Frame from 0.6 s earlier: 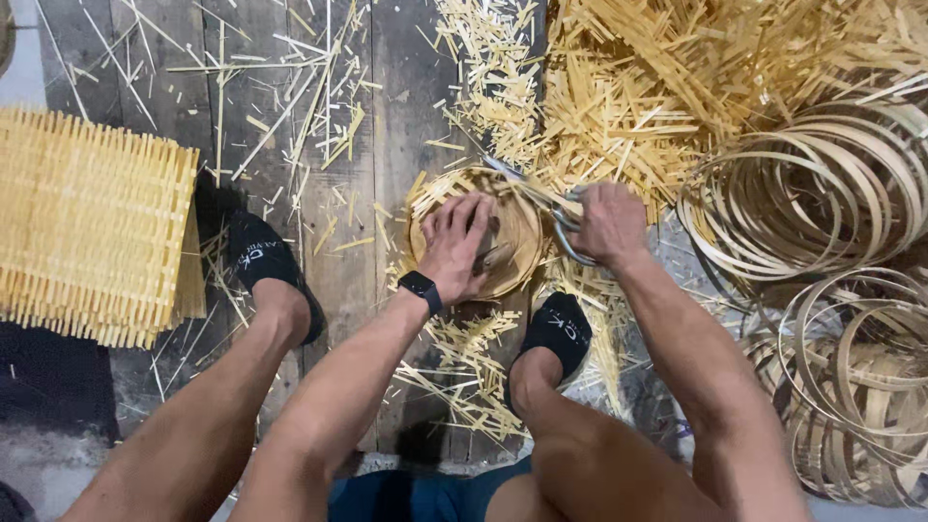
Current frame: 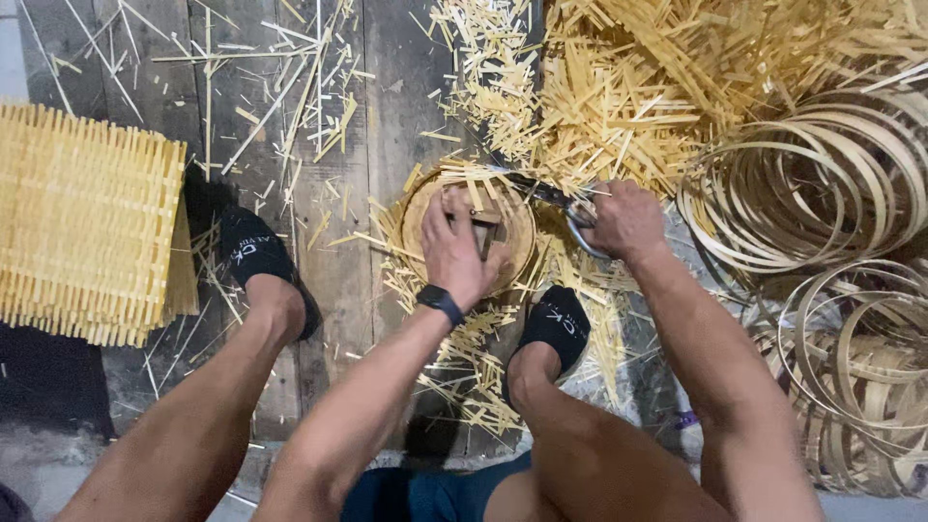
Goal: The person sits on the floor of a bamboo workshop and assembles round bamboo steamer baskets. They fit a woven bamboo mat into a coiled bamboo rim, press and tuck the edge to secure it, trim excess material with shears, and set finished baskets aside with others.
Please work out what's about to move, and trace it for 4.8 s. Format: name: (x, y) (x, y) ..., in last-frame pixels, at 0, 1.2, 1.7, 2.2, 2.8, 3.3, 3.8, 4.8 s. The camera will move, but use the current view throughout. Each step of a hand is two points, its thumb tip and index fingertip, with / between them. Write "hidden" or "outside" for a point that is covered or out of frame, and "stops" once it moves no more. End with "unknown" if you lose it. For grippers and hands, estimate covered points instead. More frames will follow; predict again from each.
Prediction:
metal shears: (563, 202) (560, 210) (543, 206) (540, 209) (560, 202) (647, 190) stops
round woven bamboo tray: (468, 232) (464, 235) (466, 236) (465, 241) (461, 238) (475, 260) (492, 274) (487, 246)
round wooden mold with block base: (474, 232) (466, 235) (469, 238) (467, 241) (464, 240) (473, 265) (482, 280) (488, 243)
woven bamboo offcut strip: (486, 177) (520, 179) (533, 176) (534, 176) (526, 164) hidden hidden hidden
left hand: (500, 251)/(458, 183) (505, 259)/(493, 206) (487, 275)/(509, 237) (498, 286)/(491, 277) (511, 288)/(489, 281) (468, 216)/(463, 189) (476, 224)/(458, 211) (448, 272)/(462, 272)
right hand: (564, 220)/(591, 195) (570, 218)/(595, 194) (571, 217)/(592, 202) (570, 220)/(583, 198) (560, 201)/(583, 192) (573, 219)/(574, 213) (524, 223)/(527, 225) (538, 264)/(535, 275)

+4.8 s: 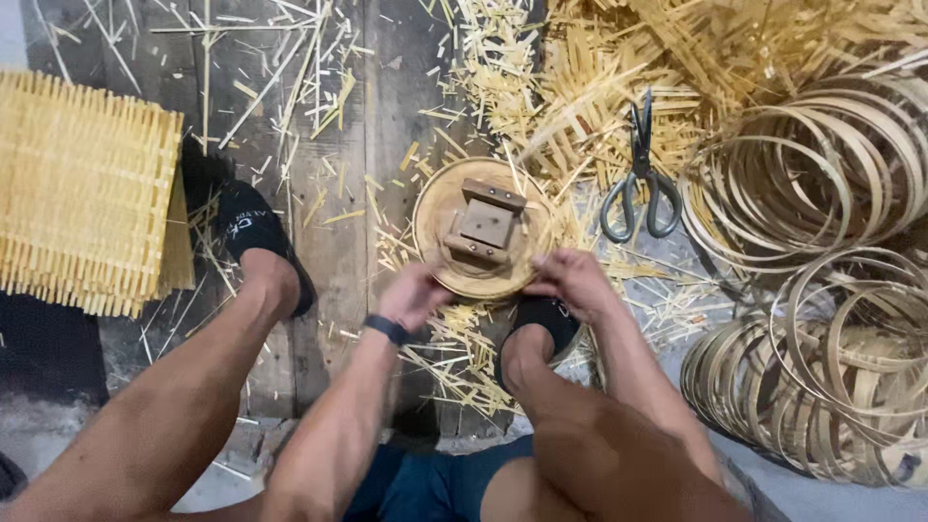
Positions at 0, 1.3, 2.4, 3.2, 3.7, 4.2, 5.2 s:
round woven bamboo tray: (483, 228) (495, 179) hidden outside stops
round wooden mold with block base: (484, 226) (510, 205) (471, 197) (465, 183) stops
square woven bamboo mat: (83, 188) (83, 188) (83, 188) (83, 188) (83, 188) (83, 188) (2, 89)
left hand: (444, 254)/(458, 255) (457, 168)/(461, 155) (310, 150)/(287, 139) unknown
right hand: (532, 247)/(529, 258) (513, 215)/(503, 208) (515, 221)/(507, 212) unknown

